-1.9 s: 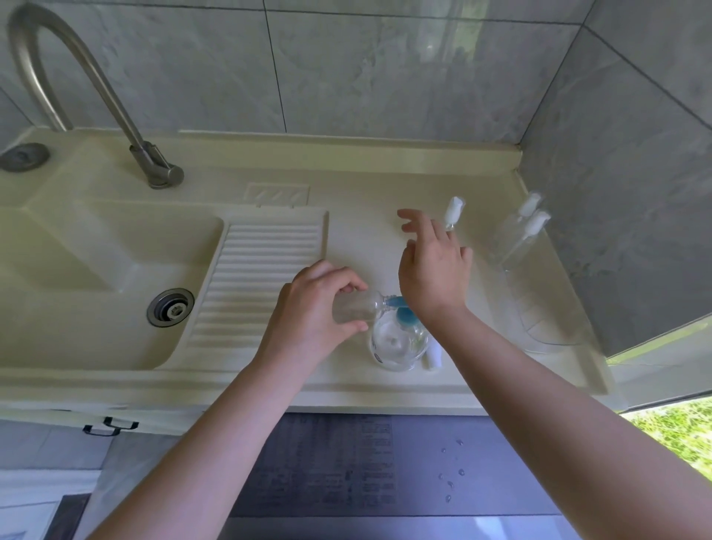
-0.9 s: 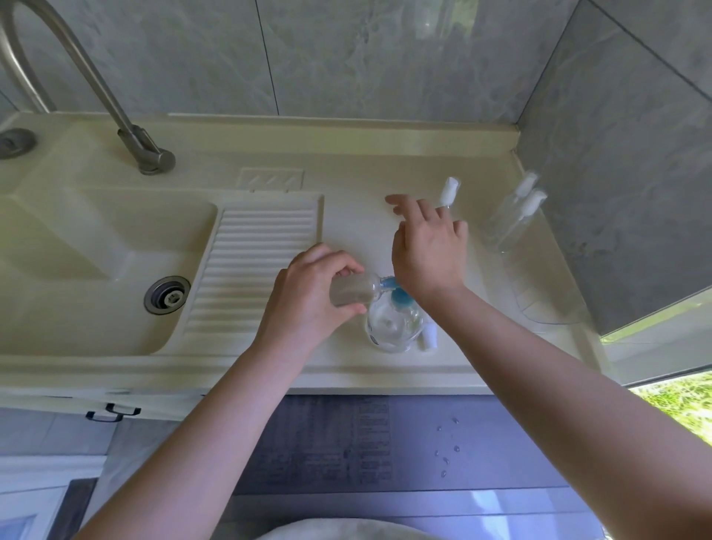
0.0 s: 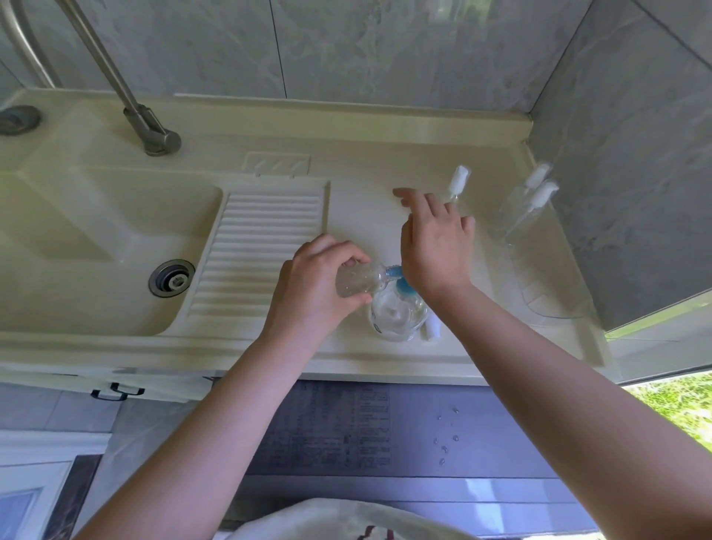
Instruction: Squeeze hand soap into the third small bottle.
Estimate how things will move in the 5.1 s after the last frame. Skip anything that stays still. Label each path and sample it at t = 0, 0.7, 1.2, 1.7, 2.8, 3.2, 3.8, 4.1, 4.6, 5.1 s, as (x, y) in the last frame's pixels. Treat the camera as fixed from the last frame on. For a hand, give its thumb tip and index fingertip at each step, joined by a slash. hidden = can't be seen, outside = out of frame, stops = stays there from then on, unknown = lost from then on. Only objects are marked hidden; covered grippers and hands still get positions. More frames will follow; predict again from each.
right hand: (420, 223)/(404, 191) (421, 220)/(412, 178) (425, 219)/(414, 170) (431, 228)/(414, 172) (425, 222)/(419, 167) (412, 213)/(408, 175) (417, 213)/(416, 176) (417, 216)/(415, 183) (420, 224)/(413, 192) (425, 219)/(419, 188)

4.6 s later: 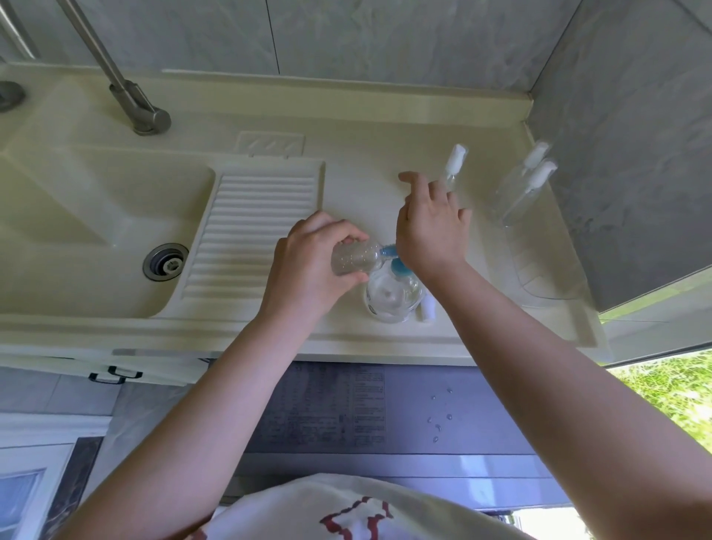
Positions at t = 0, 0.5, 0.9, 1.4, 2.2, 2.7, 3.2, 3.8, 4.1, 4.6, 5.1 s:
right hand: (416, 204)/(409, 171) (421, 199)/(415, 167) (420, 201)/(408, 162) (417, 215)/(407, 173) (413, 209)/(408, 180) (416, 197)/(411, 169) (421, 208)/(404, 177) (417, 198)/(395, 162) (413, 200)/(391, 167) (414, 208)/(396, 178) (410, 199)/(400, 163)

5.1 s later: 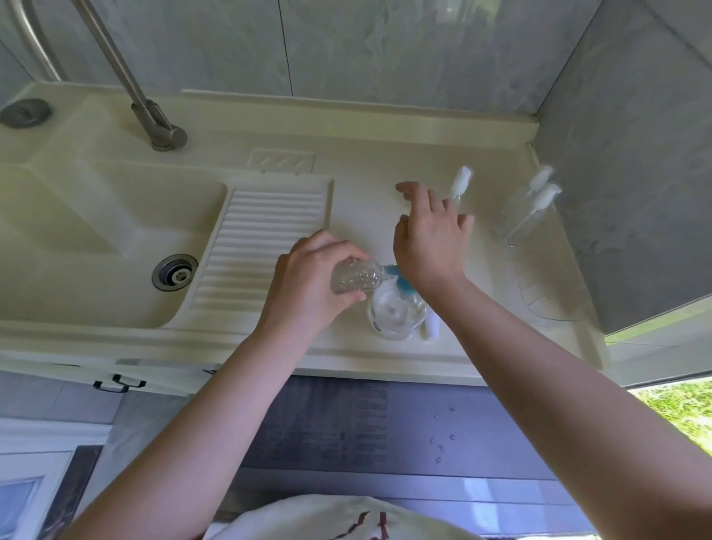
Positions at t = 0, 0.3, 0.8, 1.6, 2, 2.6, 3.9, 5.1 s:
right hand: (416, 218)/(407, 184) (424, 219)/(410, 186) (417, 213)/(406, 176) (416, 221)/(405, 193) (416, 219)/(411, 197) (405, 218)/(410, 202) (403, 209)/(408, 176) (398, 212)/(401, 191)

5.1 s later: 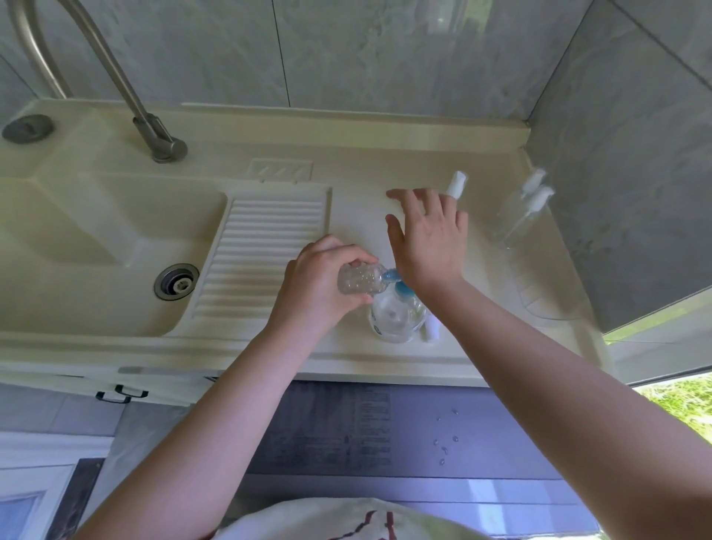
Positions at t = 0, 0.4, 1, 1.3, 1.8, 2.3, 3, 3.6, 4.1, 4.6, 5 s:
right hand: (395, 217)/(398, 197) (397, 211)/(401, 193) (406, 213)/(403, 193) (405, 215)/(403, 196) (408, 207)/(409, 183) (406, 218)/(404, 200) (414, 222)/(409, 204) (408, 208)/(407, 192) (403, 218)/(405, 204) (406, 208)/(410, 189) (404, 213)/(401, 195)

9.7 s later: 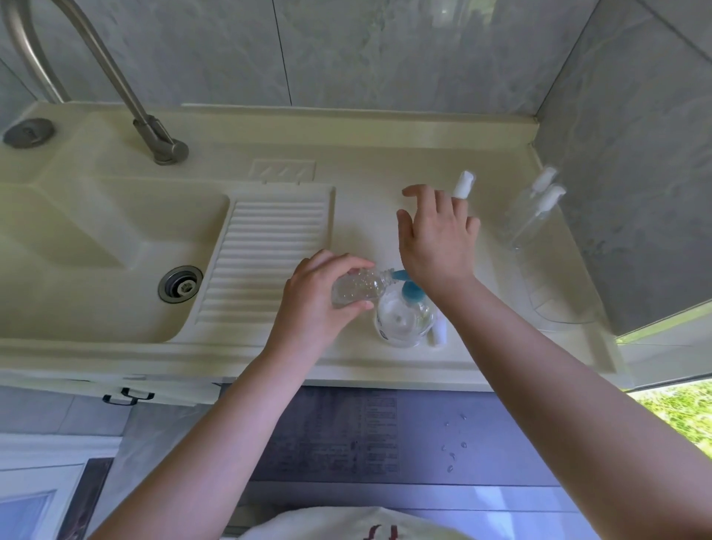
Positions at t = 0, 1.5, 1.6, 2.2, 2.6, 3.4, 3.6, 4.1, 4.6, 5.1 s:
right hand: (407, 212)/(412, 196) (405, 224)/(409, 205) (405, 217)/(411, 197) (406, 224)/(410, 206) (406, 217)/(411, 199) (403, 223)/(405, 211) (404, 216)/(408, 203) (408, 227)/(408, 214) (403, 218)/(408, 202) (406, 226)/(411, 205)

